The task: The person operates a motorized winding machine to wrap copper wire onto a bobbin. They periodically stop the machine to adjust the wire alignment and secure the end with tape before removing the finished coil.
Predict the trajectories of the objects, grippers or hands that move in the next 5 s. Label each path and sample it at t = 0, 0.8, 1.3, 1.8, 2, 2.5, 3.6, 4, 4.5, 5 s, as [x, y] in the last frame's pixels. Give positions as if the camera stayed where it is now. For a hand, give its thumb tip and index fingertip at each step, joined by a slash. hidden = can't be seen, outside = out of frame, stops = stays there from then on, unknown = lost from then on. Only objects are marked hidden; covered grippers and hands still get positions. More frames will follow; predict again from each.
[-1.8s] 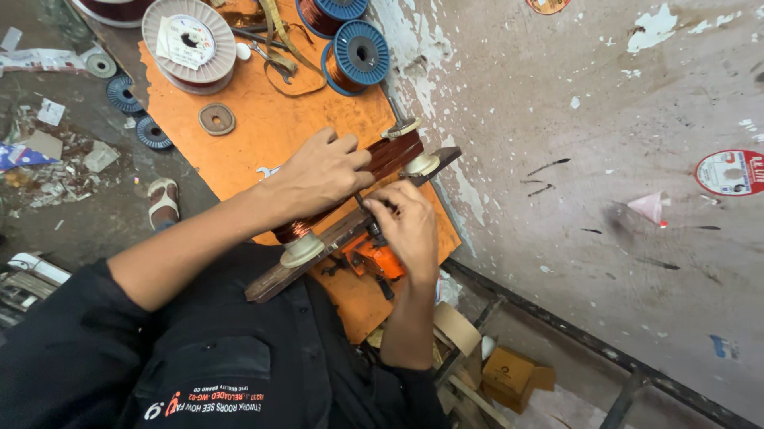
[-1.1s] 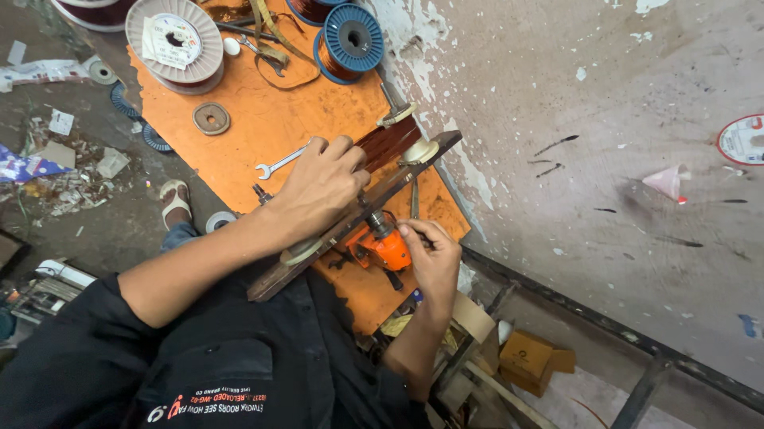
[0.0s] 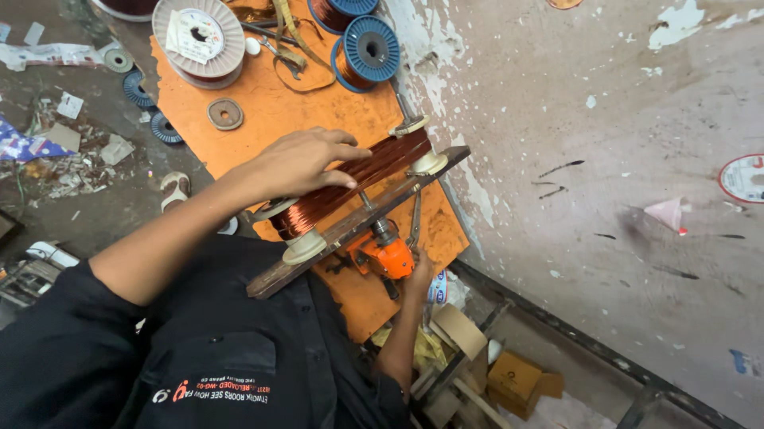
metal scissors: [414, 226] [432, 243] [406, 222] [450, 232] [459, 230] [443, 240] [423, 227] stops
wooden winding former with copper coil: [356, 191] [358, 203] [358, 203] [358, 203] [358, 203] [358, 203] [371, 185] [344, 177] [359, 172] [309, 190]
orange winder crank handle: [382, 276] [382, 276] [382, 276] [382, 276] [382, 276] [382, 276] [378, 275] [370, 263] [354, 276] [341, 304]
left hand: [351, 189]/[365, 154] [376, 182]/[383, 175] [386, 188]/[395, 179] [352, 119]/[346, 73] [372, 191]/[364, 145] [309, 127]/[322, 128] [240, 248]/[259, 230] [210, 253]/[215, 252] [193, 251]/[198, 253] [214, 237]/[220, 237]
right hand: [410, 254]/[412, 247] [419, 289]/[451, 243] [392, 263]/[421, 216] [420, 270]/[465, 229] [436, 265]/[476, 235] [422, 259]/[448, 250] [372, 272]/[384, 261] [370, 260]/[382, 260] [358, 269]/[370, 276] [351, 284]/[368, 293]

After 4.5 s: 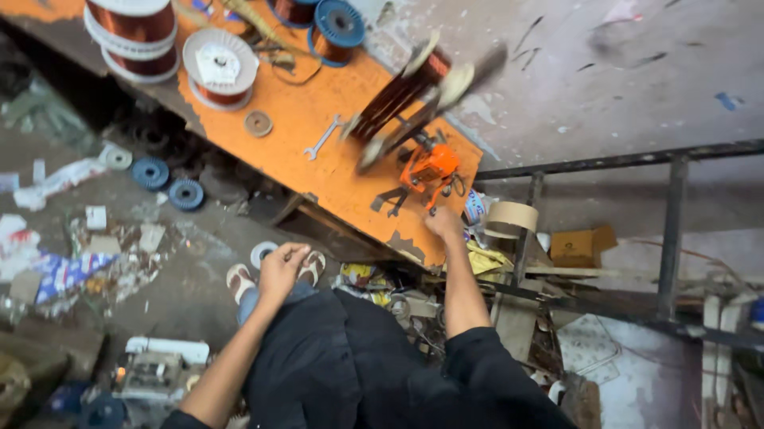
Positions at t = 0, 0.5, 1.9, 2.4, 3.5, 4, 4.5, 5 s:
wooden winding former with copper coil: [412, 101] [410, 101] [415, 99] [404, 114] [438, 63] [401, 105] [423, 91] [423, 93]
orange winder crank handle: [434, 198] [452, 199] [464, 148] [460, 168] [495, 132] [463, 145] [451, 177] [477, 166]
left hand: [305, 249]/[307, 251] [312, 233]/[314, 233] [327, 189]/[330, 192] [334, 183]/[336, 187] [327, 184]/[330, 188] [325, 185]/[328, 192] [337, 182]/[339, 184] [333, 182]/[336, 185]
right hand: [422, 213]/[433, 216] [430, 215]/[444, 220] [464, 152]/[462, 166] [440, 176]/[439, 189] [498, 151]/[492, 170] [462, 152]/[463, 165] [443, 189]/[442, 203] [486, 186]/[482, 203]

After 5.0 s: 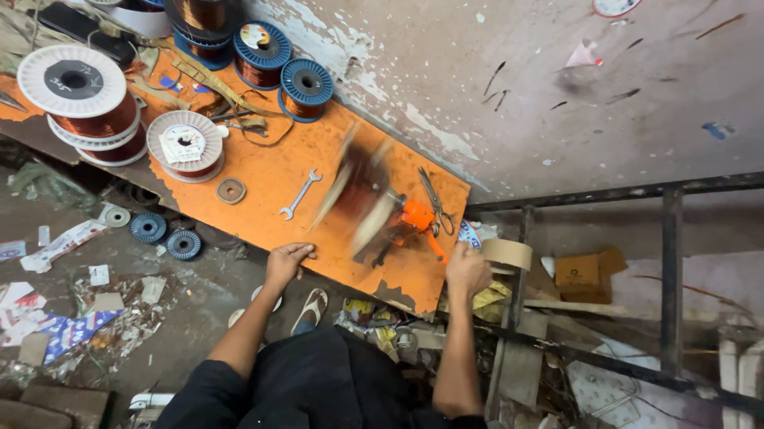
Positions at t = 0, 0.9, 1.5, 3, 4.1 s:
wooden winding former with copper coil: [358, 191] [371, 181] [377, 163] [377, 159] [358, 193]
orange winder crank handle: [436, 247] [431, 250] [428, 251] [426, 243] [435, 220]
right hand: [466, 242]/[466, 257] [430, 208]/[433, 220] [439, 257]/[439, 272] [432, 245]/[433, 259] [450, 199]/[453, 209]

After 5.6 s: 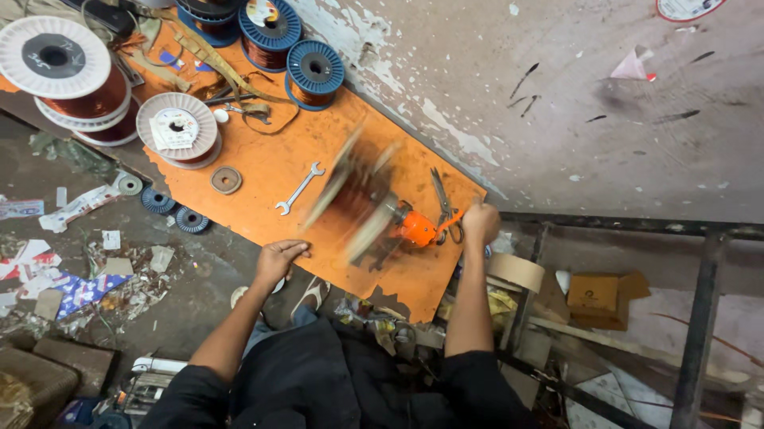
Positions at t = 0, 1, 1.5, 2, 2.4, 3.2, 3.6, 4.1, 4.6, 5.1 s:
wooden winding former with copper coil: [357, 197] [383, 170] [367, 203] [374, 185] [378, 178] [362, 201] [370, 177] [383, 168] [378, 169] [362, 194]
orange winder crank handle: [451, 222] [441, 257] [460, 230] [444, 245] [431, 257] [462, 229] [446, 222] [436, 252] [455, 249] [460, 219]
right hand: [479, 200]/[479, 210] [467, 259]/[467, 274] [495, 202]/[490, 218] [432, 224]/[442, 226] [435, 263]/[433, 274] [497, 202]/[493, 218] [457, 199]/[462, 214] [440, 258]/[439, 271] [494, 239]/[492, 255] [486, 193]/[488, 208]

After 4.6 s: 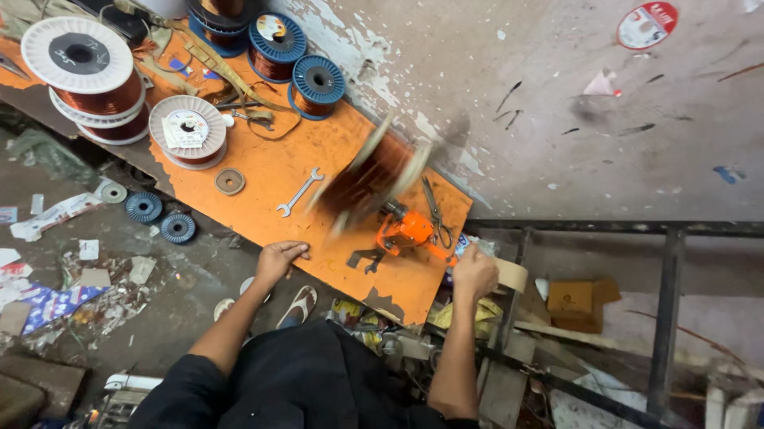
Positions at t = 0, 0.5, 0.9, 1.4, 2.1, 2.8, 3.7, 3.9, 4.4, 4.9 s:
wooden winding former with copper coil: [371, 176] [353, 201] [371, 178] [382, 172] [369, 195] [385, 177] [374, 192] [376, 185] [367, 190] [394, 166]
orange winder crank handle: [439, 253] [443, 228] [422, 242] [427, 263] [447, 236] [424, 249] [448, 244] [450, 236] [440, 248] [430, 260]
right hand: [475, 243]/[473, 259] [467, 204]/[468, 218] [416, 236]/[428, 236] [436, 270]/[435, 283] [479, 211]/[476, 227] [425, 242]/[427, 255] [489, 222]/[484, 238] [480, 210]/[480, 225] [439, 221]/[430, 231] [434, 268]/[432, 280]

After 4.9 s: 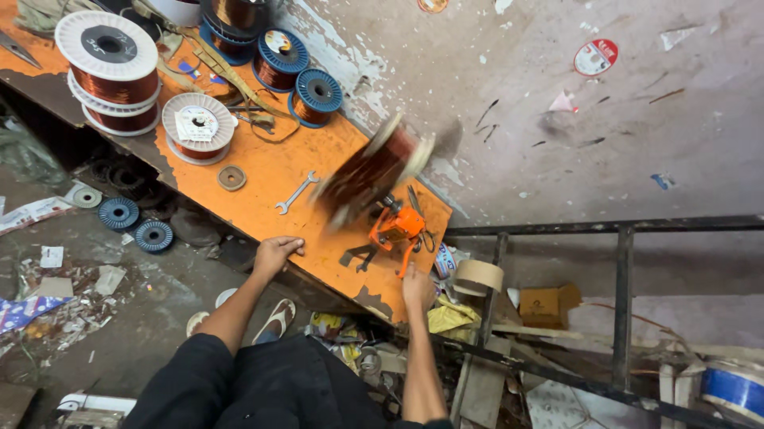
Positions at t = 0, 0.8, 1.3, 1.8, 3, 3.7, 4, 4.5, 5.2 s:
wooden winding former with copper coil: [375, 172] [351, 192] [351, 193] [375, 171] [365, 182] [376, 184] [375, 195] [371, 184] [362, 203]
orange winder crank handle: [407, 257] [430, 236] [413, 240] [404, 253] [406, 258] [407, 259] [409, 252] [405, 255] [400, 262]
left hand: [299, 242]/[301, 243] [289, 245]/[291, 245] [292, 244]/[296, 247] [301, 242]/[302, 244] [268, 296]/[269, 296] [168, 308]/[166, 298] [305, 241]/[291, 201] [240, 280]/[258, 280] [202, 277]/[196, 271]
right hand: [411, 263]/[408, 276] [457, 214]/[454, 230] [420, 219]/[424, 230] [408, 251]/[408, 261] [413, 263]/[411, 274] [408, 263]/[407, 276] [407, 257]/[408, 267] [405, 257]/[407, 272] [403, 262]/[400, 273]

